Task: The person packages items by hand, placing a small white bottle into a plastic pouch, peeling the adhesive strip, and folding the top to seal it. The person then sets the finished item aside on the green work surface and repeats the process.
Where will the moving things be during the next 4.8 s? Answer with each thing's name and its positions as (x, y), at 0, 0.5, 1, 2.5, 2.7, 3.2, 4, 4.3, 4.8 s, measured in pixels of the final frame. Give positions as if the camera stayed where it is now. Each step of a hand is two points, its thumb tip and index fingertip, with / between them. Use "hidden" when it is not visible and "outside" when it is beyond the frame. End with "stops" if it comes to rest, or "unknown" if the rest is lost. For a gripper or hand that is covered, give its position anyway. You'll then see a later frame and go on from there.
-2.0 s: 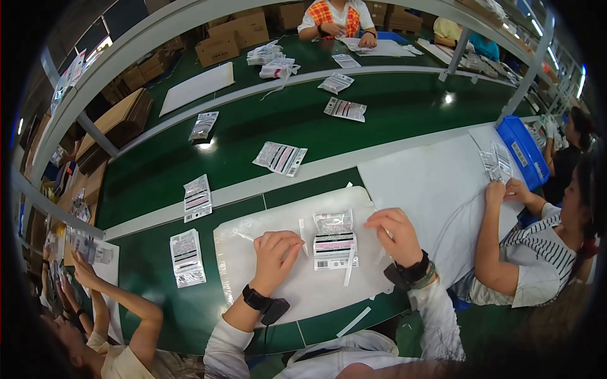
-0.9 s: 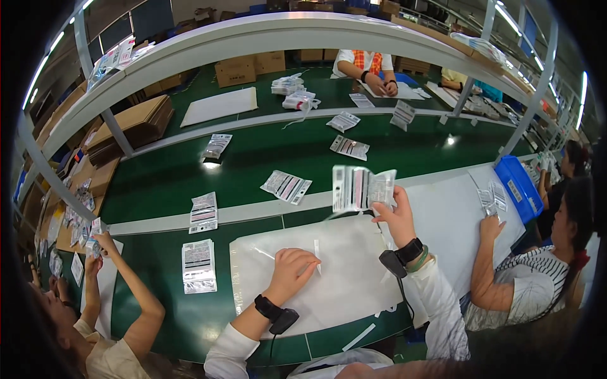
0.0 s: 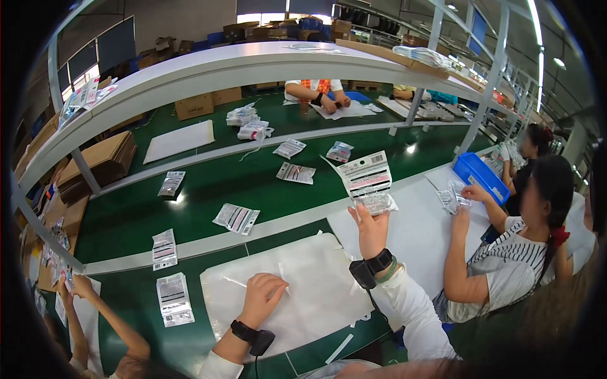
silver printed plastic pouch: (368, 183) (374, 183) (379, 181) (319, 204) (319, 204) (319, 204) (314, 208) (328, 201) (328, 201)
silver printed plastic pouch: (175, 299) (175, 299) (175, 299) (175, 299) (197, 293) (242, 261) (362, 273) (370, 265) (382, 244)
white adhesive backing strip: (330, 164) (338, 162) (345, 166) (364, 263) stops
left hand: (284, 288)/(285, 286) (287, 286)/(289, 284) (294, 284)/(296, 282) (232, 278)/(229, 260) (190, 293)/(180, 280) (231, 276)/(227, 268) (300, 221)/(295, 217) (306, 229)/(302, 227) (328, 264)/(327, 253)
right hand: (359, 205)/(370, 193) (366, 204)/(376, 192) (374, 202)/(381, 191) (330, 280)/(323, 274) (330, 280)/(323, 275) (341, 269)/(331, 261) (345, 266)/(338, 259) (351, 258)/(343, 252) (363, 244)/(358, 236)

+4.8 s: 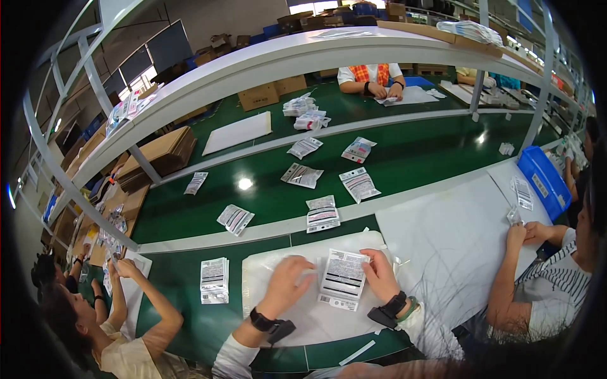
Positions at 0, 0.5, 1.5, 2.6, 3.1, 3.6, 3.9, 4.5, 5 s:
silver printed plastic pouch: (343, 280) (360, 275) (364, 274) (376, 273) (385, 269) (389, 270) (395, 267) (402, 264) (415, 275)
white adhesive backing strip: (358, 352) (358, 352) (358, 352) (358, 352) (358, 352) (358, 352) (358, 352) (405, 342) (382, 256)
left hand: (314, 279)/(314, 268) (357, 293)/(357, 283) (354, 302)/(360, 296) (364, 285)/(373, 276) (377, 278)/(385, 268) (382, 279)/(395, 267) (387, 278)/(400, 265) (394, 277)/(408, 262) (408, 277)/(414, 266)
right hand: (364, 264)/(360, 254) (372, 261)/(368, 247) (371, 306)/(348, 270) (380, 303)/(365, 256) (386, 292)/(375, 250) (426, 249)/(418, 225) (445, 278)/(441, 264) (426, 325)/(427, 320) (388, 246)/(388, 239)

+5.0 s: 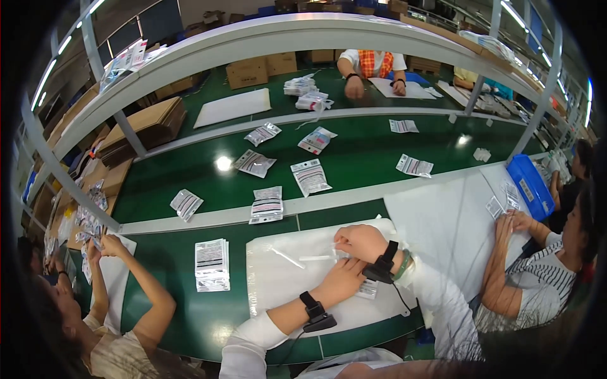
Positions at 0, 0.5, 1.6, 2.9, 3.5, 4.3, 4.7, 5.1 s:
silver printed plastic pouch: (363, 280) (370, 281) (372, 274) (374, 272) (373, 273) (371, 275) stops
white adhesive backing strip: (315, 258) (315, 258) hidden (293, 250) (288, 253) (288, 254) (277, 255) (270, 253)
left hand: (356, 280)/(364, 270) (360, 279)/(364, 272) (365, 275)/(376, 260) (367, 274)/(377, 259) (367, 274)/(376, 259) (363, 274)/(374, 260) stops
right hand: (335, 248)/(336, 240) (335, 255)/(338, 248) (343, 252)/(336, 249) (338, 242)/(335, 235) (341, 247)/(337, 241) (354, 238)/(346, 230) (332, 252)/(325, 245) (335, 254)/(330, 249)

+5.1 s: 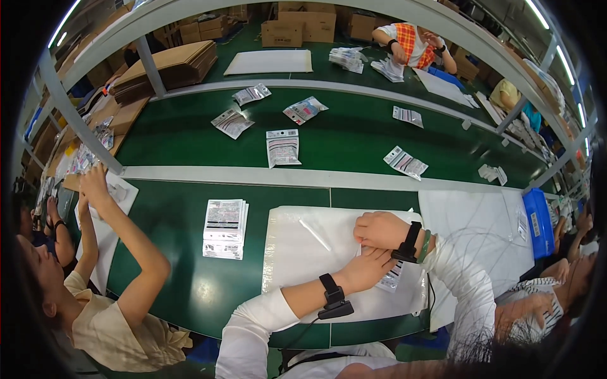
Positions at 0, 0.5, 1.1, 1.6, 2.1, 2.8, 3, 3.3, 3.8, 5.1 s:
silver printed plastic pouch: (391, 273) (390, 274) (389, 274) (386, 278) (385, 270) (383, 261) (381, 260) (383, 261) (385, 265) (411, 255)
white adhesive backing strip: (315, 235) (315, 235) (315, 235) (310, 231) (304, 239) (368, 201) (362, 205) (365, 206) hidden hidden
white adhesive backing strip: (345, 239) (345, 235) (304, 238) (303, 237) (297, 236) (366, 198) (362, 202) (364, 204) hidden hidden
left hand: (384, 268)/(396, 256) (385, 270)/(395, 258) (388, 266)/(390, 259) (385, 268)/(386, 264) (383, 267)/(384, 263) (374, 269)/(390, 258) (373, 270)/(390, 259) (373, 271)/(390, 260) (374, 275)/(393, 262) (402, 266)/(419, 253)
right hand: (363, 244)/(360, 238) (346, 234)/(345, 228) (315, 241)/(318, 231) (313, 239)/(316, 228) (312, 236)/(313, 230) (376, 198)/(377, 194) (374, 207)/(376, 205) (376, 210)/(375, 207) (376, 220)/(373, 217) (396, 219)/(405, 215)

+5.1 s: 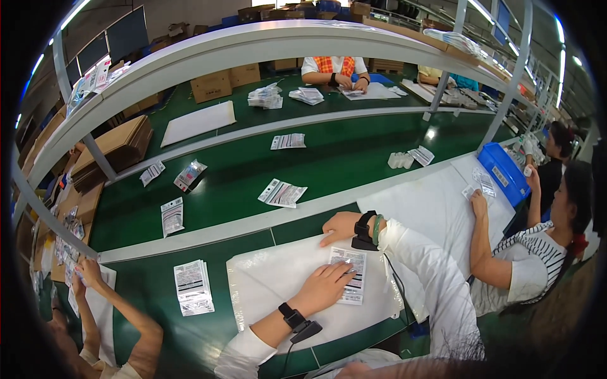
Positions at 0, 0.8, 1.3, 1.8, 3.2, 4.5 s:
silver printed plastic pouch: (346, 276) (355, 272) (356, 272) (355, 270) (373, 262) hidden
white adhesive backing strip: hidden (394, 266) (397, 269) (392, 238) (342, 216) (349, 216)
left hand: (340, 288)/(354, 272) (348, 283)/(363, 267) (349, 285)/(364, 267) (350, 284)/(364, 266) (369, 275)/(381, 258) unknown
right hand: (319, 245)/(335, 237) (347, 217)/(351, 213) (404, 266)/(395, 258) (396, 248)/(395, 241) (352, 221)/(355, 218) (357, 217)/(356, 216)

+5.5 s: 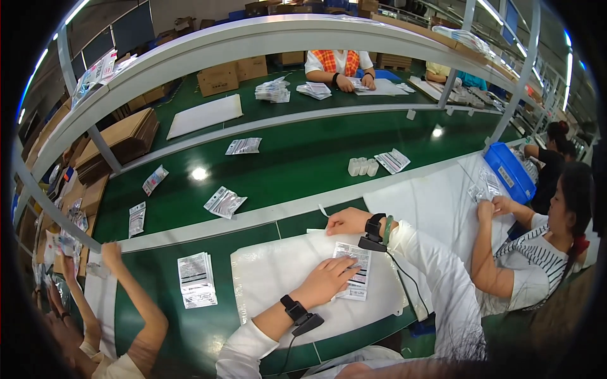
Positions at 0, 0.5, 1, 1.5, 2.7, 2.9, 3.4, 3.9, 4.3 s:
silver printed plastic pouch: (351, 271) (354, 270) (358, 269) (364, 266) (346, 245) (342, 239) (343, 239) (345, 245) (351, 245)
small white bottle: (354, 168) (354, 168) (354, 168) (343, 170) (371, 257) (370, 246) hidden hidden hidden
right hand: (327, 235)/(331, 229) (329, 234)/(335, 230) (337, 214)/(341, 208) (344, 174)/(340, 174) (358, 274)/(365, 254) (353, 262)/(363, 240) (352, 258)/(359, 238) (360, 250)/(361, 235) (361, 252)/(360, 238)

